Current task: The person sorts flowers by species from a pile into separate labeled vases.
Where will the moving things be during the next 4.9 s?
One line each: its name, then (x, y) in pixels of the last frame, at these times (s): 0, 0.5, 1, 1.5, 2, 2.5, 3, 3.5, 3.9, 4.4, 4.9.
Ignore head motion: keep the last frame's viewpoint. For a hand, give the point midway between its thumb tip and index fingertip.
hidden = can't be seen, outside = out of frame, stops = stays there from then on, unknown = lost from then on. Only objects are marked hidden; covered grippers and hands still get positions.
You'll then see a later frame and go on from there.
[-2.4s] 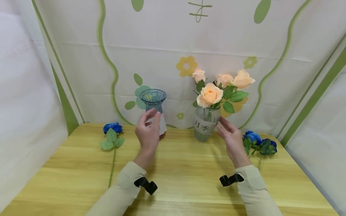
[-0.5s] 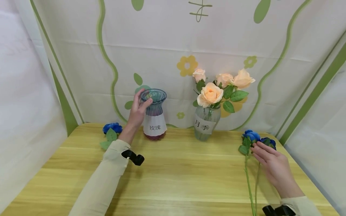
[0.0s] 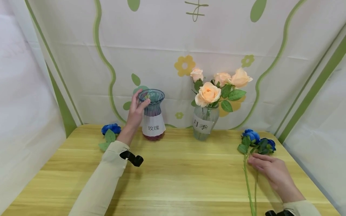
blue rose with light green stem: (250, 136) (250, 136) (247, 136) (238, 131) (237, 129) (246, 120) (277, 123) (280, 144) (266, 149) (265, 151) (259, 152)
right hand: (250, 158) (245, 160) (243, 164) (242, 165) (243, 166) (243, 153) (244, 140) (229, 133) (218, 125) (211, 118) (207, 109)

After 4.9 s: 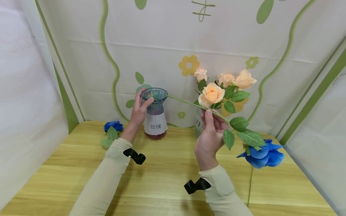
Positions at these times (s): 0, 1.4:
blue rose with light green stem: (263, 154) (233, 108)
right hand: (210, 109) (185, 92)

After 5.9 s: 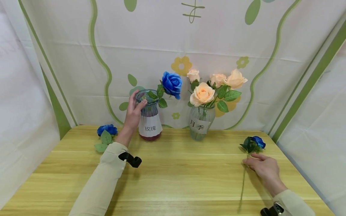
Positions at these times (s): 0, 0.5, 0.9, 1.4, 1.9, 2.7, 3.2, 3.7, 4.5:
blue rose with dark leaves: (256, 143) (244, 140) (237, 134) (254, 129) (255, 129) (235, 136) (223, 129) (213, 114) (208, 98)
right hand: (249, 158) (246, 160) (234, 154) (225, 140) (217, 123) (200, 111) (189, 104) (179, 97) (172, 93)

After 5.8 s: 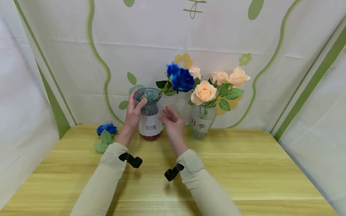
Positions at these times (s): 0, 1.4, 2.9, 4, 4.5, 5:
blue rose with pale leaves: (107, 130) (107, 130) (84, 106) (52, 92) (56, 91) (56, 80)
left hand: (140, 92) (111, 158) (104, 126) (99, 96) (106, 90) (115, 86)
right hand: (162, 110) (154, 129) (156, 128) unknown

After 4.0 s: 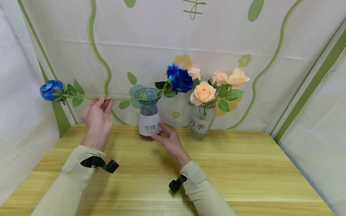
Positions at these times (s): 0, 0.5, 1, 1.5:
blue rose with pale leaves: (53, 91) (57, 90) (57, 79) (60, 74)
left hand: (100, 96) (106, 90) (115, 86) (117, 84)

